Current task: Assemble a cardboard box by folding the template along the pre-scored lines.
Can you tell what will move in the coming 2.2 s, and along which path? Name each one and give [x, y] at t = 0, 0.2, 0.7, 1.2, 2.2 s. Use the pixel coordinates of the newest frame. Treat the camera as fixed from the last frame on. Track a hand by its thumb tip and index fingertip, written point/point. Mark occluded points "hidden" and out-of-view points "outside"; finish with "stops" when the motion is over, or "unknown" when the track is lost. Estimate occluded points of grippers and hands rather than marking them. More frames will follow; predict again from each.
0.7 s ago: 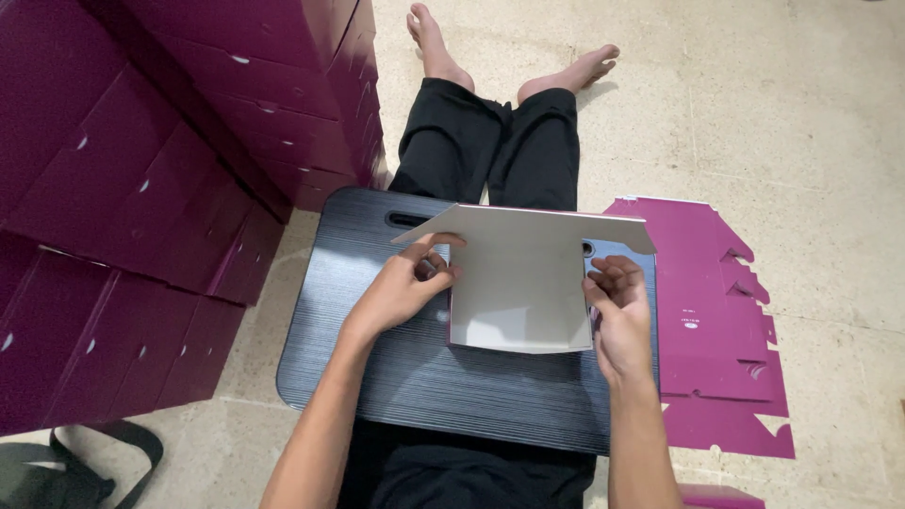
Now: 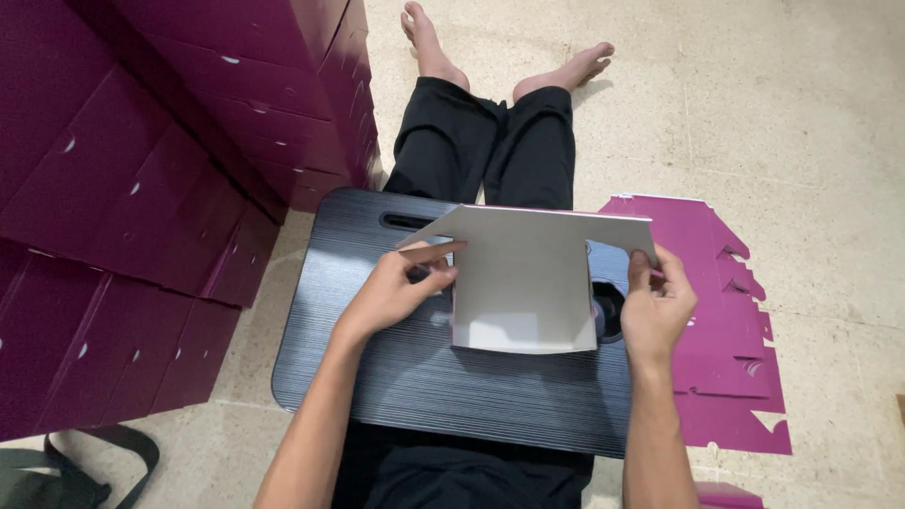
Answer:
left hand: [453, 273]/[462, 248] [415, 256]/[417, 251] [428, 256]/[417, 220] [451, 274]/[448, 236] [452, 311]/[455, 270]
right hand: [635, 254]/[638, 242] [634, 262]/[636, 248] [629, 279]/[643, 246] [622, 298]/[624, 261] [592, 327]/[604, 288]

